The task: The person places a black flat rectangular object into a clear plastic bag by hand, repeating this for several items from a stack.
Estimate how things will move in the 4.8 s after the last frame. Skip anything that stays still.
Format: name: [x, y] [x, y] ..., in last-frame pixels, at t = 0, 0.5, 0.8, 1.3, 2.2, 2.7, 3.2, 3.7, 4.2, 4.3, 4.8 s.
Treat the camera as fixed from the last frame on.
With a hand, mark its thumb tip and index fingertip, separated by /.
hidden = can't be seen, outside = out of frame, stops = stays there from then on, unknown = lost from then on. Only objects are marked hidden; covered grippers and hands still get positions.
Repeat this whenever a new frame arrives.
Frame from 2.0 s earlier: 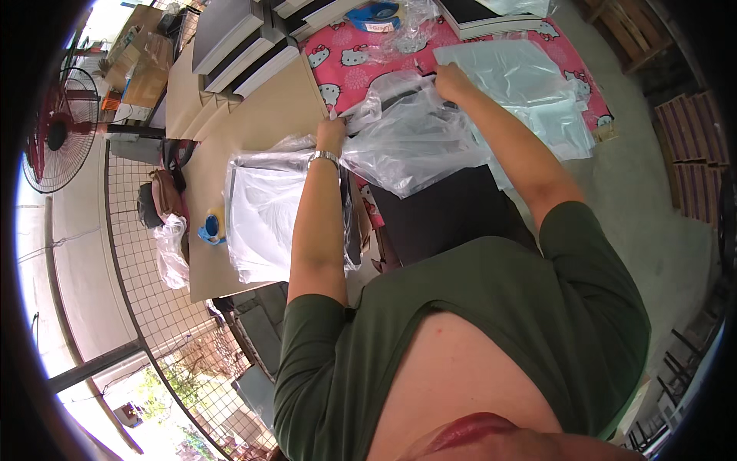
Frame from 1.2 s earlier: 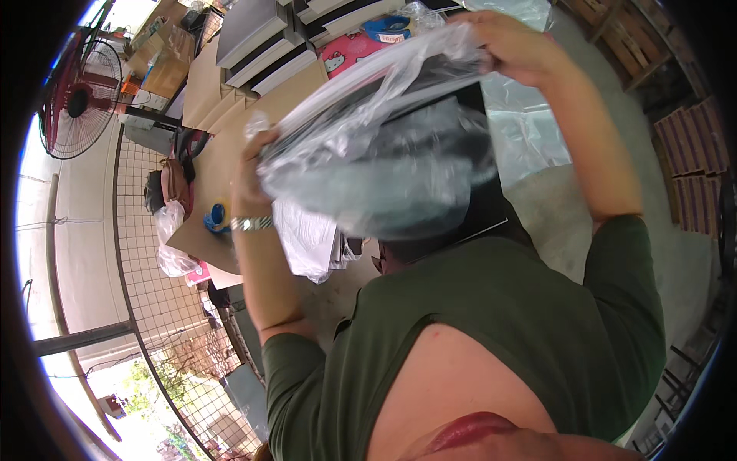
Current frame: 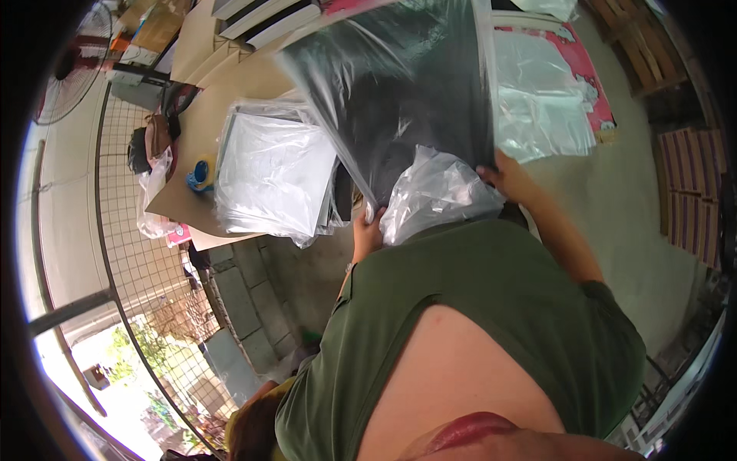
black and white flat board: [403, 92] [284, 173] [276, 171] [276, 161] stops
clear plastic bag: [397, 92] [275, 170] [273, 169] [273, 161] stops
clear plastic bag: [435, 194] [368, 197] [319, 260] [339, 163] [401, 148] [391, 150] [405, 154] [368, 192] [419, 148] [421, 154] [398, 88]
left hand: [382, 209]/[383, 207] [305, 235]/[311, 236] [247, 290]/[236, 294] [328, 162]/[319, 130] [349, 132]/[346, 143] [361, 149]/[348, 124] [366, 147]/[371, 146] [287, 188]/[317, 171] [357, 199]/[359, 203] [347, 202]/[348, 203] [338, 86]/[336, 86]
right hand: [483, 170]/[490, 144] [332, 138]/[345, 134] [327, 137]/[333, 130] [364, 125]/[349, 108] [397, 99]/[402, 110] [390, 108]/[386, 106] [376, 112]/[371, 110] [457, 154]/[437, 135] [481, 84]/[463, 59] [480, 78]/[461, 64] [447, 53]/[444, 38]

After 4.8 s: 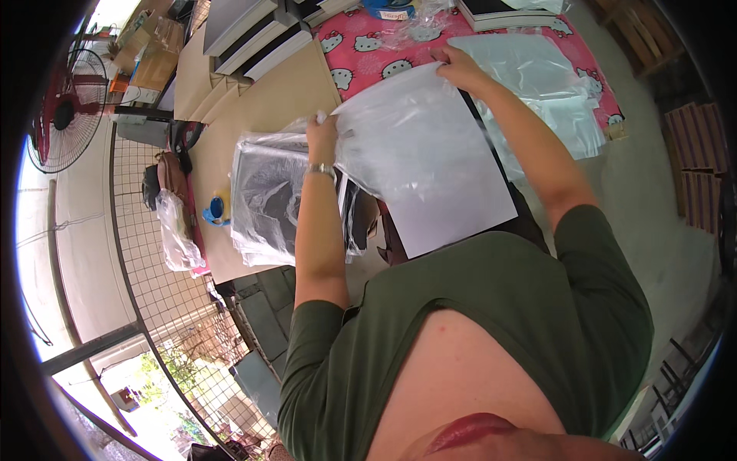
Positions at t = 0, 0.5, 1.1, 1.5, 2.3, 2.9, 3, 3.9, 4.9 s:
black and white flat board: [428, 161] [414, 146] [459, 264] [469, 275] [260, 191] [284, 208] stops
clear plastic bag: [397, 109] [374, 83] [459, 264] [470, 275] [256, 192] [283, 209] stops
clear plastic bag: hidden hidden hidden hidden [345, 204] [317, 292] [326, 247] [409, 178] [418, 153]
clear plastic bag: hidden hidden hidden hidden hidden hidden hidden [440, 226] [410, 225]
left hand: [336, 116]/[334, 116] [274, 113]/[275, 124] [330, 243]/[328, 229] [366, 199]/[369, 192] [324, 246]/[332, 240] [298, 262]/[284, 243] [309, 228]/[288, 202] [326, 212]/[344, 203] [310, 173]/[325, 158]
right hand: [440, 68]/[434, 51] [433, 18]/[429, 17] [520, 168]/[502, 153] [488, 132]/[482, 124] [334, 147]/[330, 130] [292, 225]/[283, 196] [328, 237]/[300, 207] [486, 113]/[466, 123] [490, 112]/[463, 95]

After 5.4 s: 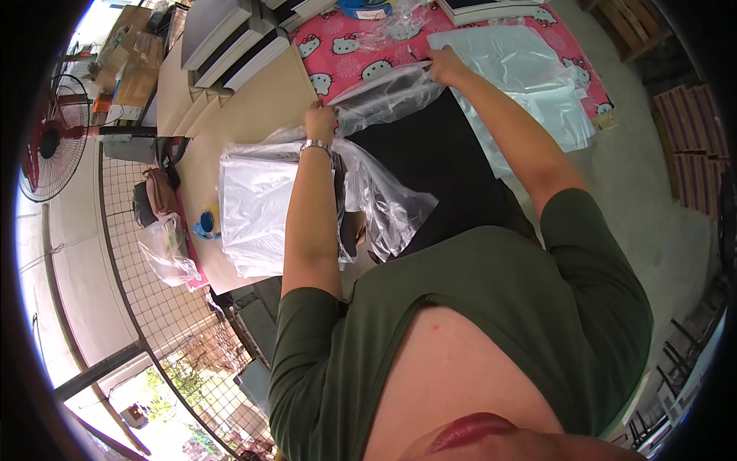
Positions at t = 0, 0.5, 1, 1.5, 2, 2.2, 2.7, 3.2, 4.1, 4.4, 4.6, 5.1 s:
black and white flat board: [428, 161] [409, 151] [461, 311] [449, 280] [474, 279] [468, 272] [298, 215] [274, 219] stops
clear plastic bag: [386, 98] [372, 80] [455, 366] [449, 290] [471, 288] [466, 280] [293, 215] [272, 219] stops
clear plastic bag: [386, 202] [359, 200] [362, 266] [378, 189] [378, 205] [388, 196] [383, 197] [363, 292] [403, 229] [398, 220] [396, 214] [406, 215]
left hand: [331, 108]/[329, 104] [279, 90]/[286, 109] [317, 350]/[323, 352] [370, 229]/[374, 227] [377, 258]/[363, 247] [387, 229]/[379, 220] [348, 264]/[360, 270] [371, 288]/[368, 276] [327, 165]/[322, 161] [329, 169]/[324, 160] [368, 175]/[375, 172] [353, 162]/[361, 163]
right hand: [432, 66]/[428, 55] [443, 14]/[442, 21] [589, 325]/[570, 300] [508, 191]/[500, 180] [520, 183]/[512, 173] [493, 178]/[484, 171] [312, 161]/[323, 150] [305, 177]/[305, 158] [396, 189]/[394, 187] [400, 169]/[400, 167] [383, 160]/[386, 161] [402, 179]/[403, 187]

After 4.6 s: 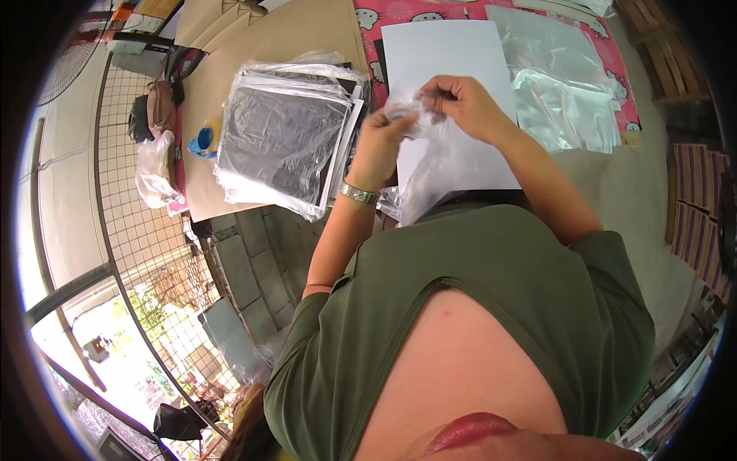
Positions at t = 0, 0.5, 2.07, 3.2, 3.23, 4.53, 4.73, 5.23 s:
black and white flat board: [449, 101] [449, 101] [444, 107] [456, 91] [453, 83] [264, 144] [269, 146] [270, 149]
clear plastic bag: [424, 156] [457, 148] [433, 15] [456, 89] [452, 82] [262, 144] [267, 146] [268, 149]
left hand: [404, 109]/[410, 109] [397, 88]/[404, 92] [371, 20]/[372, 24] [396, 183]/[388, 171] [398, 179]/[391, 166] [291, 195]/[293, 191] stops
right hand: [426, 96]/[427, 99] [447, 117]/[444, 126] [496, 15]/[493, 9] [548, 157]/[543, 133] [541, 156]/[536, 133] [337, 91]/[328, 79] [350, 82]/[346, 76] [346, 86]/[343, 81]

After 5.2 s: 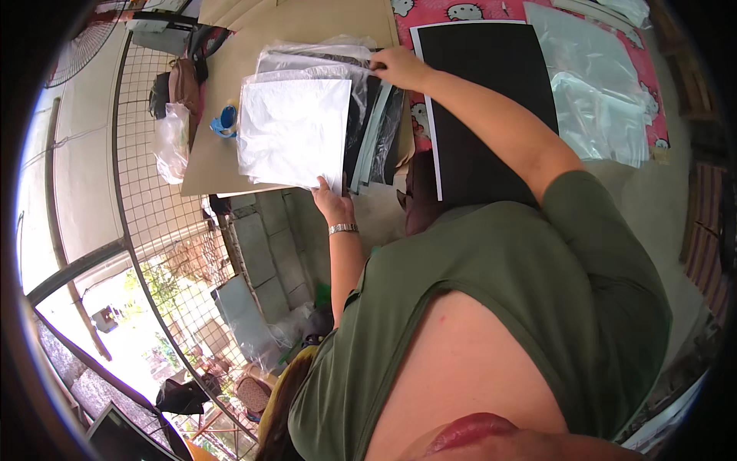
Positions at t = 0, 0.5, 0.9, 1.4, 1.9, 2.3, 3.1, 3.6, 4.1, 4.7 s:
black and white flat board: [296, 133] [296, 134] [305, 115] [308, 109] stops
clear plastic bag: [294, 133] [293, 134] [303, 115] [308, 109] stops
clear plastic bag: hidden hidden [598, 111] [598, 111] [598, 109] [522, 107] [482, 88] [463, 122] [496, 140] [450, 137]
left hand: [318, 177]/[314, 174] [319, 178]/[314, 175] [324, 160]/[323, 166] [371, 154]/[340, 127] [465, 131]/[455, 98] [515, 91]/[513, 87] [443, 85]/[441, 59] [400, 85]/[421, 81] [453, 108]/[453, 115] [351, 99]/[381, 92]
right hand: [377, 73]/[374, 67] [389, 78]/[389, 73] [386, 82]/[384, 68] [571, 115]/[575, 100] [566, 113]/[563, 102] [541, 86]/[541, 71] [497, 43]/[500, 46] [467, 90]/[461, 95] [515, 67]/[507, 68] [558, 153]/[537, 154]

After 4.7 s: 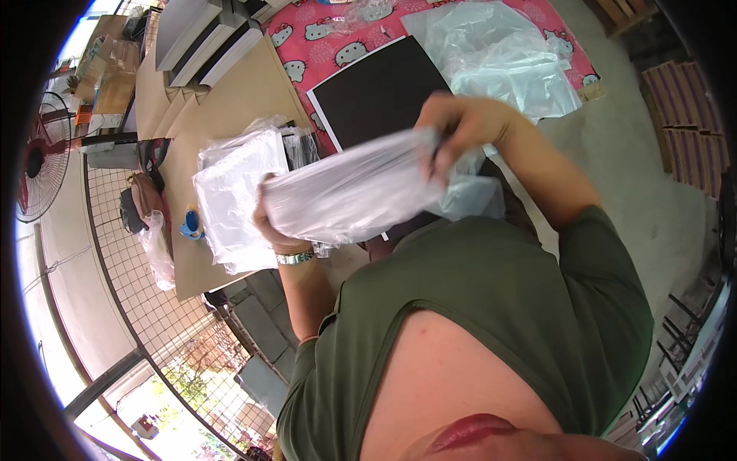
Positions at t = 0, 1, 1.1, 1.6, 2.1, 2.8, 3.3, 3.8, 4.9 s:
black and white flat board: [391, 121] [391, 121] [391, 121] [395, 119] [420, 284] [447, 270] [452, 272] [238, 209] [246, 210]
clear plastic bag: [357, 190] [368, 106] [368, 85] [340, 51] [421, 331] [448, 275] [456, 276] [236, 210] [246, 210]
clear plastic bag: [466, 194] [406, 153] [401, 135] [376, 124] hidden hidden hidden [313, 210] [372, 186]
left hand: [266, 191]/[287, 174] [291, 133]/[299, 127] [301, 114]/[304, 111] [276, 86]/[281, 95] [248, 336]/[263, 333] [356, 216]/[359, 211] [371, 219]/[367, 204] [302, 243]/[304, 236] [317, 176]/[300, 147]
right hand: [440, 171]/[426, 179] [425, 53]/[410, 43] [413, 39]/[403, 28] outside [574, 252]/[554, 233] [488, 158]/[480, 146] [472, 168]/[460, 160] [284, 148]/[282, 135] [346, 134]/[355, 133]

